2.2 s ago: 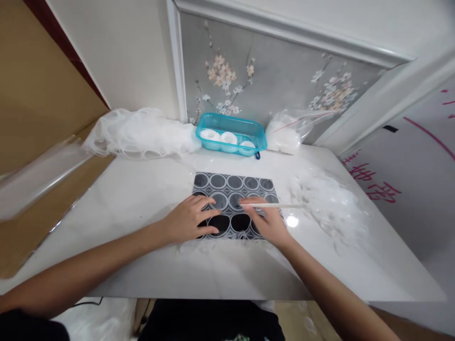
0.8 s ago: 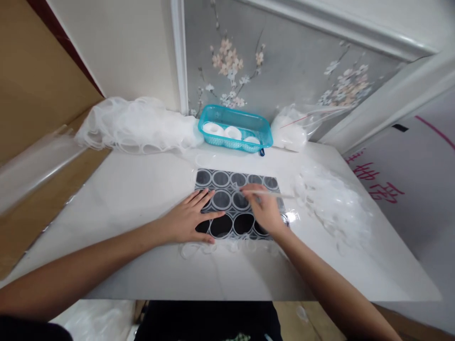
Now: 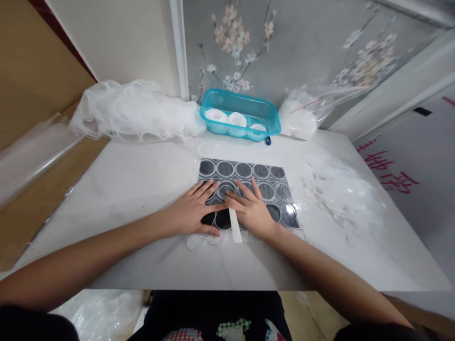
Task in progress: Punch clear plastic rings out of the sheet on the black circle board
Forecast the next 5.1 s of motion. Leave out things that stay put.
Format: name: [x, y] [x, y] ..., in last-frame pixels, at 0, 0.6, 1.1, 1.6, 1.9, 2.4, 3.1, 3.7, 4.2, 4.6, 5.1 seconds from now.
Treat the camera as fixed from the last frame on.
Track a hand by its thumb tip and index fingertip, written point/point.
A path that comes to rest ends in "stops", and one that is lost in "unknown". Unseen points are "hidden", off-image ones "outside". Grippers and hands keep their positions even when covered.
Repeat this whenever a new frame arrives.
white-handled craft knife: [235, 224] [366, 181] [269, 181] [273, 196] [273, 195] [272, 197] [273, 196] [273, 192] [298, 167] [298, 190] [286, 205]
left hand: [221, 237]/[231, 204] [220, 231]/[231, 206] [231, 203]/[229, 193] [227, 189]/[227, 192] [233, 188]/[229, 189] [216, 183]/[213, 184] [185, 156]/[177, 160] [236, 220]/[238, 216] [231, 218]/[239, 213] [250, 219]/[255, 216] [251, 217]/[255, 212]
right hand: [235, 196]/[227, 195] [322, 174]/[314, 174] [250, 187]/[244, 189] [251, 200]/[244, 202] [250, 199]/[241, 201] [250, 199]/[242, 202] [252, 199]/[245, 201] [256, 192]/[248, 194] [287, 170]/[275, 169] [274, 192]/[266, 195] [269, 198]/[260, 197]

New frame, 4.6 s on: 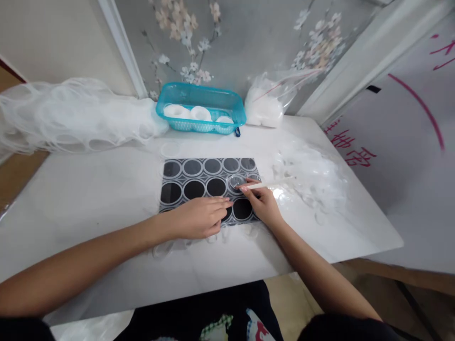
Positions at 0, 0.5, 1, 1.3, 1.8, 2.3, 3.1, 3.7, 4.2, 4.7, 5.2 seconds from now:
white-handled craft knife: [263, 185] [255, 201] [289, 184] [281, 184] [279, 190] [353, 163] [265, 175] [195, 192] [202, 191] stops
left hand: [219, 221]/[226, 218] [222, 219]/[227, 213] [237, 211]/[240, 211] [244, 212]/[248, 205] [244, 213]/[244, 209] [275, 181]/[270, 184] [166, 222]/[176, 217] [163, 237]/[171, 228] [173, 248]/[172, 228] [173, 237]/[174, 227] [172, 238]/[175, 226]
right hand: [241, 190]/[235, 193] [238, 196]/[230, 196] [266, 182]/[259, 184] [262, 185]/[255, 185] [259, 190]/[251, 191] [331, 154]/[326, 157] [233, 177]/[230, 177] [171, 207]/[169, 207] [182, 174]/[174, 180] [175, 207]/[170, 209] [176, 206]/[171, 208]

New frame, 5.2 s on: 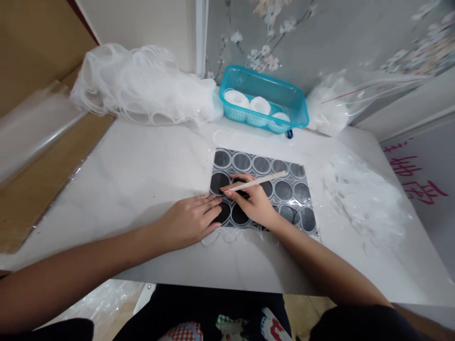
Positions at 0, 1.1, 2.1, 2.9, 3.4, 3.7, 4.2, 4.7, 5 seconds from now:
white-handled craft knife: [255, 182] [280, 198] [267, 203] [277, 187] [273, 191] [259, 191] [293, 188] stops
bunch of clear plastic rings: hidden [226, 222] [223, 223] [224, 208] [224, 208] [222, 209] [242, 202] [243, 197] [243, 197]
left hand: [220, 221]/[221, 210] [227, 226]/[235, 209] [220, 217]/[212, 231] [230, 270]/[250, 213] [227, 269]/[245, 212] [225, 273]/[244, 218] [253, 253]/[261, 211] [254, 246]/[258, 208] [252, 248]/[259, 211]
right hand: [227, 191]/[221, 192] [242, 217]/[237, 219] [253, 210]/[251, 217] [247, 190]/[240, 191] [246, 193]/[238, 192] [266, 176]/[254, 174] [270, 191]/[262, 191] stops

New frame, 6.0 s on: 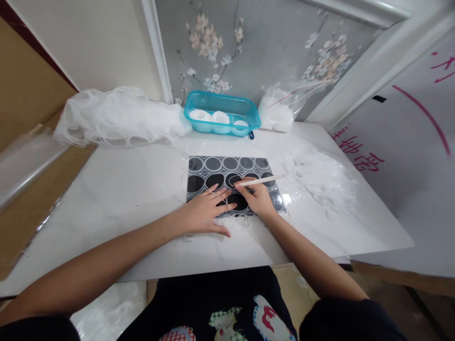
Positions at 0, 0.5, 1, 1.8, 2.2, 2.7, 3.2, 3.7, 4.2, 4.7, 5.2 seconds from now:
white-handled craft knife: [255, 182] [241, 198] [272, 181] [307, 162] [312, 170] [297, 172] [295, 173] [295, 175] [290, 179] [292, 180] [373, 128]
bunch of clear plastic rings: [218, 196] [218, 198] [230, 193] [239, 194] [256, 183] [253, 159] [250, 152] [262, 161] [258, 168] [255, 182] [260, 179]
left hand: [230, 237]/[235, 205] [228, 241]/[235, 206] [240, 230]/[247, 204] [249, 235]/[254, 202] [270, 226]/[271, 191] [260, 173]/[264, 163] [256, 160]/[252, 164] [269, 156]/[261, 157] [268, 178]/[266, 163] [265, 197]/[269, 175] [270, 197]/[272, 177]
right hand: [237, 184]/[233, 187] [243, 180]/[235, 179] [255, 183]/[250, 186] [286, 161]/[278, 162] [289, 166]/[281, 170] [278, 174]/[271, 179] [276, 175]/[271, 180] [276, 176]/[271, 181] [274, 178]/[269, 181] [274, 178]/[266, 180] [325, 136]/[314, 135]

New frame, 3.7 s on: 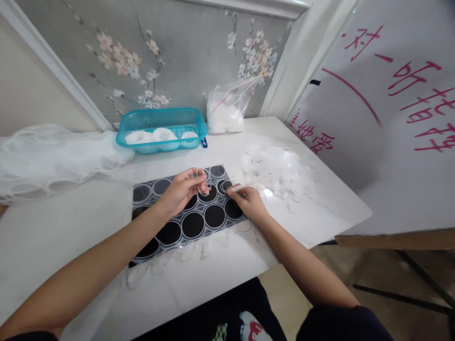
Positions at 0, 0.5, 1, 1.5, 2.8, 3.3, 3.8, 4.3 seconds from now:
white-handled craft knife: [247, 185] [244, 189] [246, 189] [300, 124] hidden [151, 168] hidden hidden
bunch of clear plastic rings: [204, 183] [205, 188] [210, 202] [206, 204] hidden hidden hidden hidden
left hand: [208, 176]/[203, 177] [216, 198]/[215, 180] [222, 215]/[224, 190] [221, 218]/[224, 193] [18, 253]/[9, 227] unknown
right hand: [228, 190]/[227, 195] [228, 192]/[225, 195] [228, 192]/[223, 194] [264, 140]/[256, 139] unknown

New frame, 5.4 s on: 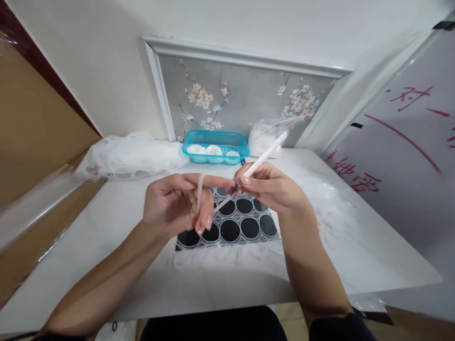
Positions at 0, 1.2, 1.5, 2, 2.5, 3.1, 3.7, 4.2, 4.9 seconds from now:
white-handled craft knife: [260, 160] outside [454, 111] outside outside [223, 225] hidden [287, 150] [214, 192]
clear plastic sheet with ring cutouts: [227, 214] [227, 214] [227, 214] [227, 214] [224, 216] [221, 189] [246, 197] [224, 193] [220, 200]
bunch of clear plastic rings: [205, 197] [233, 150] [233, 152] stops
left hand: [200, 185]/[228, 182] [238, 150]/[236, 148] [238, 151]/[236, 150] [271, 214]/[277, 207] [261, 229]/[258, 228] [257, 117]/[250, 126] [88, 64]/[99, 97] [197, 154]/[195, 148] [196, 232]/[202, 223]
right hand: [244, 179]/[239, 183] [406, 114]/[415, 106] [397, 117]/[406, 108] [426, 118]/[427, 109] [393, 184]/[384, 180] [199, 241]/[198, 238] outside [267, 157]/[264, 160] [198, 203]/[197, 205]

